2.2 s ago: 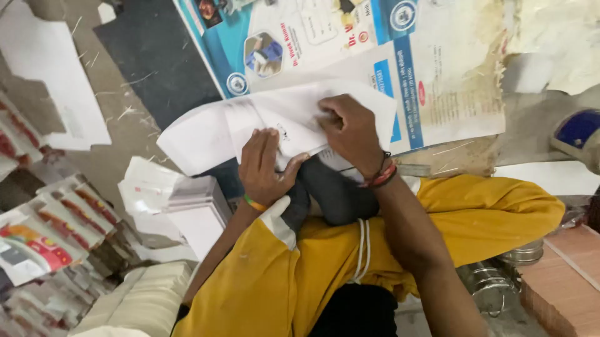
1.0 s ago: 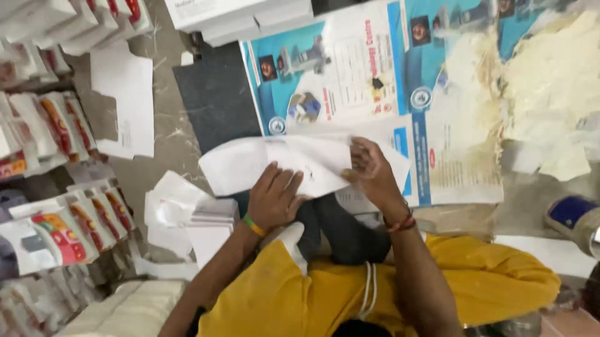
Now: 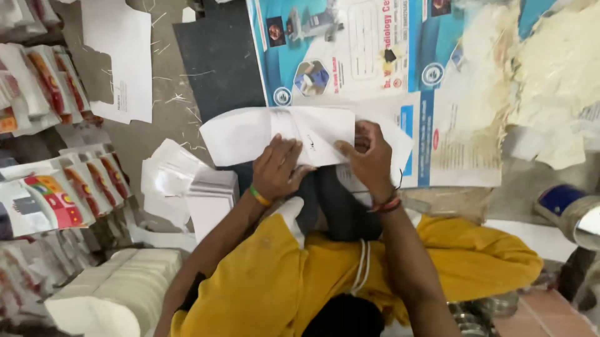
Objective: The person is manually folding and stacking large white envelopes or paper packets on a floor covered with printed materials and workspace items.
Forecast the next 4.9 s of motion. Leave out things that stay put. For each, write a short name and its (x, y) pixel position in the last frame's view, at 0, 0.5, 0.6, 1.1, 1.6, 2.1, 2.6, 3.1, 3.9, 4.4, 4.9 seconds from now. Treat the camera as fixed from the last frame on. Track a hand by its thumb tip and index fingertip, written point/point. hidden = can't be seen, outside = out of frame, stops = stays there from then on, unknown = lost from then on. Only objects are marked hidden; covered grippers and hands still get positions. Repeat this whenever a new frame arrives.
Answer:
stack of white envelopes: (302, 136) (302, 128) (301, 128) (305, 127) (305, 122) (304, 118) (303, 117) (310, 117) (311, 120) (312, 119) (312, 115)
left hand: (312, 166)/(299, 143) (313, 158)/(298, 137) (313, 155)/(296, 136) (310, 152)/(297, 134) (314, 149)/(295, 129) (312, 147)/(294, 128) (319, 151)/(296, 126) (286, 138)/(302, 116) (283, 132)/(291, 123) (282, 128)/(285, 122) (284, 129)/(286, 119)
right hand: (339, 140)/(354, 124) (345, 131)/(357, 123) (335, 135)/(341, 123) (330, 135)/(341, 118) (329, 135)/(338, 108) (326, 131)/(341, 103) (333, 116)/(345, 100) (336, 112)/(338, 102) (324, 135)/(338, 102) (320, 134)/(332, 104) (320, 131)/(333, 107)

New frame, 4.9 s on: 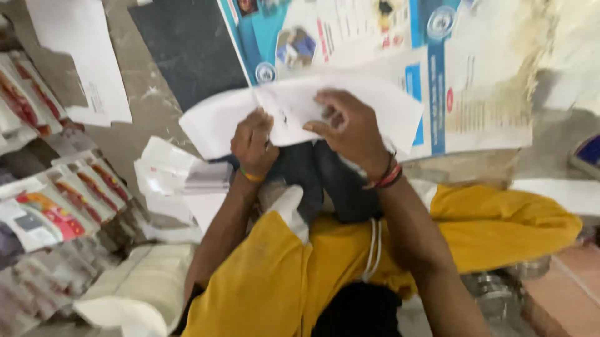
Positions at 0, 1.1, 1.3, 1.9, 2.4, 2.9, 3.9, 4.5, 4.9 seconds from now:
stack of white envelopes: (296, 110) (297, 106) (307, 101) (308, 115) (316, 111) (316, 106) (320, 114) (294, 112) (290, 118)
left hand: (269, 128)/(268, 117) (266, 122)/(266, 116) (281, 134)/(276, 115) (291, 128)/(282, 128) (286, 136)/(283, 122) (296, 131)/(291, 117) (335, 120)/(334, 83) (326, 118)/(321, 65) (327, 133)/(314, 70)
right hand: (307, 126)/(318, 97) (326, 103)/(327, 95) (321, 111)/(335, 91) (338, 112)/(346, 101) (326, 122)/(346, 91) (314, 129)/(327, 91) (334, 141)/(351, 134) (331, 127)/(349, 124) (270, 124)/(299, 54)

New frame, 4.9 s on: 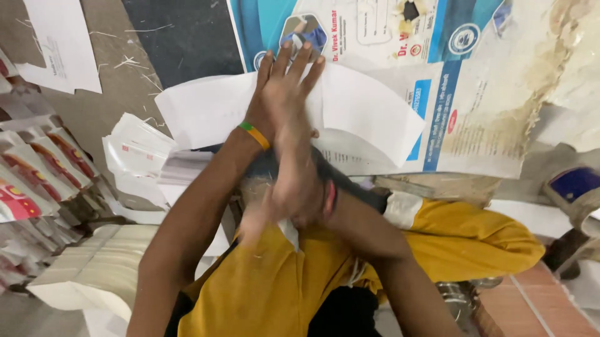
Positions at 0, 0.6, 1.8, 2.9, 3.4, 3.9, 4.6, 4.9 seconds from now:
stack of white envelopes: (286, 101) (288, 100) (298, 87) (294, 100) (308, 95) (335, 85) (334, 84) (330, 88)
flat grey creasing strip: (356, 183) (375, 174) (394, 142) (409, 196) stops
left hand: (322, 122)/(318, 53) (322, 119)/(321, 67) (319, 130)/(325, 46) (318, 133)/(317, 52) (312, 91)/(295, 50) (326, 129)/(327, 80) (323, 88)/(332, 49) (341, 135)/(336, 51)
right hand: (267, 110)/(308, 36) (388, 180)/(393, 171) (376, 164)/(370, 148) (400, 164)/(456, 121) (407, 140)/(419, 134) (364, 109)/(393, 102) (283, 94)/(297, 75) (433, 44)/(501, 7)

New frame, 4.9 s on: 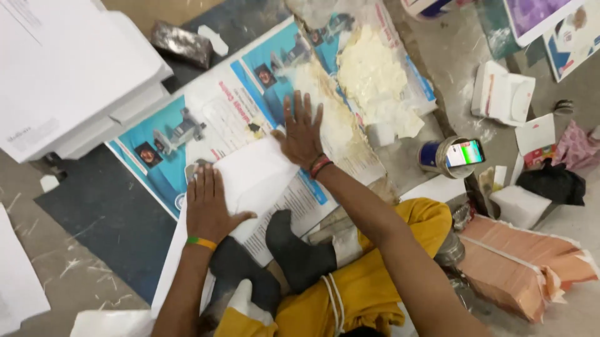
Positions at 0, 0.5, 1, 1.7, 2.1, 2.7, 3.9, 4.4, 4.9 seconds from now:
stack of white envelopes: (225, 192) (226, 180) (234, 187) (268, 193) (249, 208) (250, 198) (247, 209) (273, 149) (282, 194)
left hand: (254, 215)/(213, 169) (216, 194)/(206, 190) (230, 205)/(225, 183) (273, 228)/(259, 190) (175, 223)/(183, 219) (294, 194)/(278, 182) (186, 201)/(192, 168) (260, 224)/(264, 196) (221, 233)/(231, 207)
right hand: (269, 132)/(285, 98) (282, 115)/(293, 133) (274, 183)/(281, 162) (274, 212)/(278, 173) (315, 168)/(276, 161) (312, 161)/(292, 162) (277, 229)/(273, 193) (252, 178)/(250, 131) (354, 89)/(315, 102)

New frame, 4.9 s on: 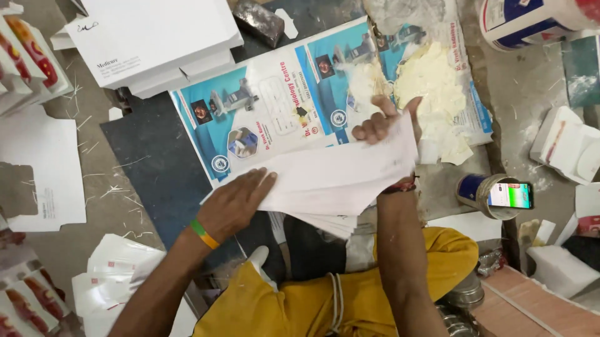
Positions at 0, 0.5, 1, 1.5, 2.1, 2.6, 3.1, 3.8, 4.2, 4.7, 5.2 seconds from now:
stack of white envelopes: (319, 180) (256, 178) (276, 183) (271, 178) (276, 181) (278, 180) (279, 182) (273, 180) (275, 183) (275, 181) (282, 178)
left hand: (252, 199)/(269, 177) (264, 212)/(258, 161) (202, 169)/(215, 170) (213, 188)/(202, 177) (220, 167)/(224, 173) (219, 168)/(225, 171) (226, 167)/(230, 168) (295, 171)/(279, 178) (299, 174)/(287, 178) (302, 176)/(293, 172) (309, 176)/(298, 171)
right hand: (420, 99)/(377, 100) (334, 149)/(298, 153) (352, 157)/(328, 131) (335, 161)/(311, 148) (337, 156)/(316, 143) (299, 224)/(305, 191) (336, 180)/(338, 146) (310, 194)/(315, 167) (324, 188)/(328, 165) (331, 181)/(333, 162) (373, 154)/(341, 142)

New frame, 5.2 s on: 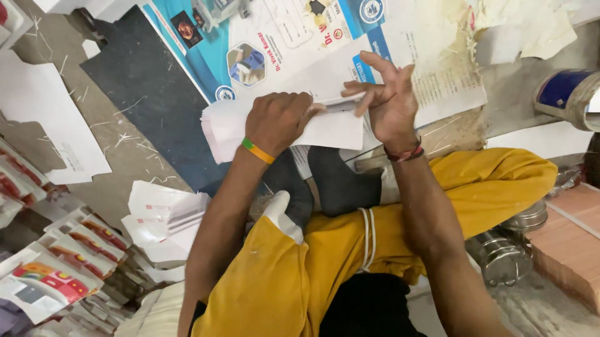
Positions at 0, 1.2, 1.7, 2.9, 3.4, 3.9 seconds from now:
stack of white envelopes: (286, 114) (281, 114) (279, 117) (262, 94) (259, 66) outside
flat grey creasing strip: (377, 162) (377, 162) (308, 120) (367, 167) stops
left hand: (321, 109)/(306, 103) (282, 118)/(265, 99) (270, 125)/(263, 114) (256, 113)/(260, 64) (210, 101)/(192, 72) outside
right hand: (410, 69)/(364, 55) (295, 178)/(299, 143) (294, 143)/(290, 134) (325, 86)/(320, 53) (323, 60)/(324, 28) outside

